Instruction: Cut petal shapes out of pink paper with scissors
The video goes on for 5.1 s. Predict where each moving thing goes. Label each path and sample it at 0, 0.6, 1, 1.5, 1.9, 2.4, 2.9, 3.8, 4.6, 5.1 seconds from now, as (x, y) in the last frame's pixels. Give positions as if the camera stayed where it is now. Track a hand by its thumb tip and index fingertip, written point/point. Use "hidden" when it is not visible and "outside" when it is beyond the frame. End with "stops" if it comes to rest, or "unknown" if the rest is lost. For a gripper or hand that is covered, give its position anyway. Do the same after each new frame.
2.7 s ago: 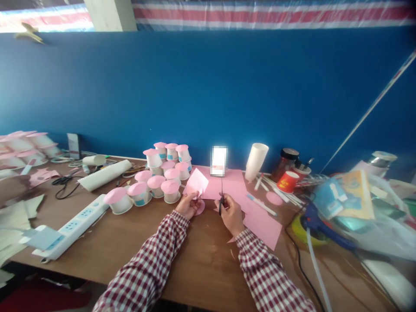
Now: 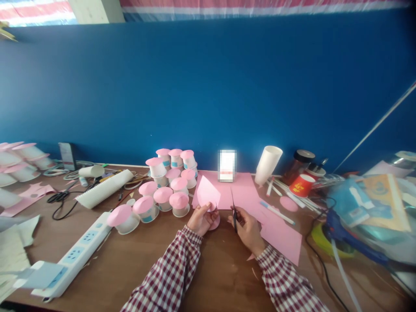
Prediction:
black-handled scissors: (234, 211) (234, 214) (234, 213) (234, 214) (234, 214) (236, 212) (229, 221) (225, 225) (225, 224) (228, 222)
left hand: (210, 202)/(211, 205) (211, 207)/(211, 210) (210, 207)/(212, 208) (209, 208)/(210, 211) (215, 208)/(213, 211) (215, 203)/(214, 203) (211, 200)/(209, 199) (207, 198)/(205, 196) (208, 199)/(206, 198) (214, 202)/(213, 202)
right hand: (231, 216)/(231, 208) (231, 217)/(231, 208) (231, 217)/(230, 208) (230, 217)/(230, 208) (229, 218)/(230, 210) (231, 216)/(231, 208) (226, 228)/(223, 216) (223, 232)/(219, 223) (223, 232)/(219, 223) (224, 228)/(221, 222)

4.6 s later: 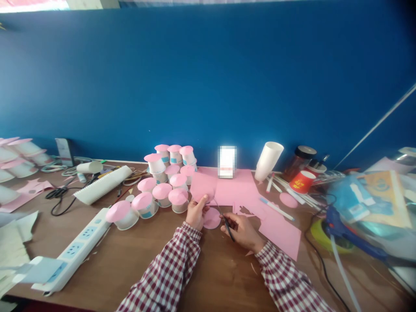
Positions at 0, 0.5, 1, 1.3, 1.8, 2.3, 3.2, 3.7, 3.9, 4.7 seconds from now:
small pink paper piece: (203, 187) (211, 190) (215, 191) (216, 193) stops
black-handled scissors: (225, 220) (227, 218) (229, 216) stops
left hand: (208, 195)/(205, 195) (214, 198)/(212, 199) (217, 200)/(215, 204) (219, 202)/(217, 205) (220, 203)/(218, 207) stops
right hand: (223, 228)/(219, 219) (223, 224)/(221, 217) (226, 219)/(222, 210) (226, 217)/(223, 209) (227, 216)/(223, 210) (228, 216)/(224, 212) (227, 217)/(225, 215) stops

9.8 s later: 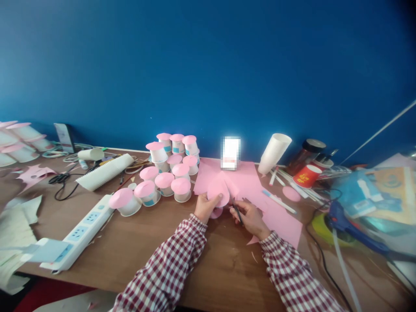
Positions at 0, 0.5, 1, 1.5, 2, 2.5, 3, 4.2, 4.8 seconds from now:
left hand: (222, 194)/(221, 195) (222, 194)/(221, 195) (222, 194)/(221, 193) (229, 201)/(224, 196) (225, 196)/(222, 193) (228, 197)/(226, 198) (228, 196)/(226, 199) (227, 196)/(224, 203) (228, 196)/(225, 204)
right hand: (230, 209)/(229, 210) (230, 209)/(229, 210) (229, 208)/(229, 210) (230, 207)/(228, 204) (229, 208)/(227, 202) (227, 210)/(226, 205) stops

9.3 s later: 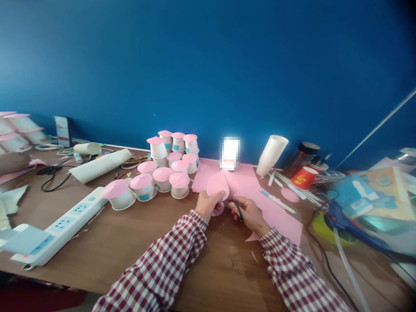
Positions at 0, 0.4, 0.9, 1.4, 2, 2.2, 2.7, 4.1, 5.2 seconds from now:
right hand: (229, 204)/(225, 200) (229, 204)/(226, 200) (229, 204)/(226, 200) (229, 203)/(225, 200) (230, 204)/(226, 199) (230, 204)/(226, 199) (230, 204)/(226, 199) (231, 203)/(226, 201) (230, 203)/(230, 207)

